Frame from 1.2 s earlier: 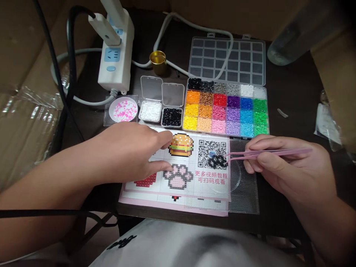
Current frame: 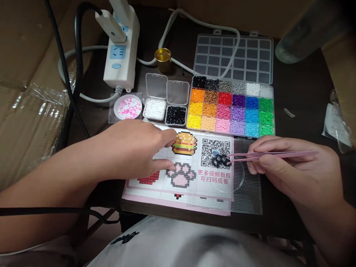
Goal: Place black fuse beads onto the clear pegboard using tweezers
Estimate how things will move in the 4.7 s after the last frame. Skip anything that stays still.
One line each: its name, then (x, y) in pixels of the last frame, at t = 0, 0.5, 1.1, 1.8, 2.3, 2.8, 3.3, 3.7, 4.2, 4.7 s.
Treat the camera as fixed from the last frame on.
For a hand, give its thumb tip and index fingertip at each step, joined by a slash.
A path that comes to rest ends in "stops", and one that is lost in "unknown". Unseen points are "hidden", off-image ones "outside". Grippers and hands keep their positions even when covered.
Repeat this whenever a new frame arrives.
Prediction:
pink tweezers: (274, 155) (273, 156) (272, 158) (270, 162) (267, 169) stops

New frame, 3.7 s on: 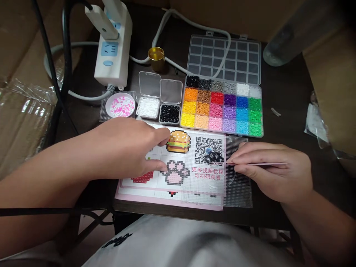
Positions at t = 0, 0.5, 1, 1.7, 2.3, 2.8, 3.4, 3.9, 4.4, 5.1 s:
right hand: (230, 163)/(230, 169) (230, 164)/(230, 171) (232, 165)/(234, 168) (232, 164)/(232, 167) (230, 161)/(231, 164) (230, 163)/(231, 167) (230, 161)/(231, 165) (231, 161)/(231, 164) stops

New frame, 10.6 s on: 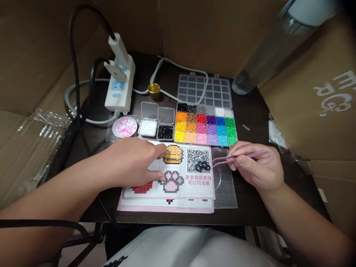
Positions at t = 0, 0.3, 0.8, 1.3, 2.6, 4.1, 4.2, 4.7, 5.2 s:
pink tweezers: (240, 156) (254, 137) (253, 152) (236, 177) (231, 173) (231, 170) stops
right hand: (234, 158)/(231, 157) (260, 136)/(251, 132) (247, 151)/(242, 145) (217, 177)/(215, 178) (214, 174)/(212, 175) (215, 169)/(211, 170) stops

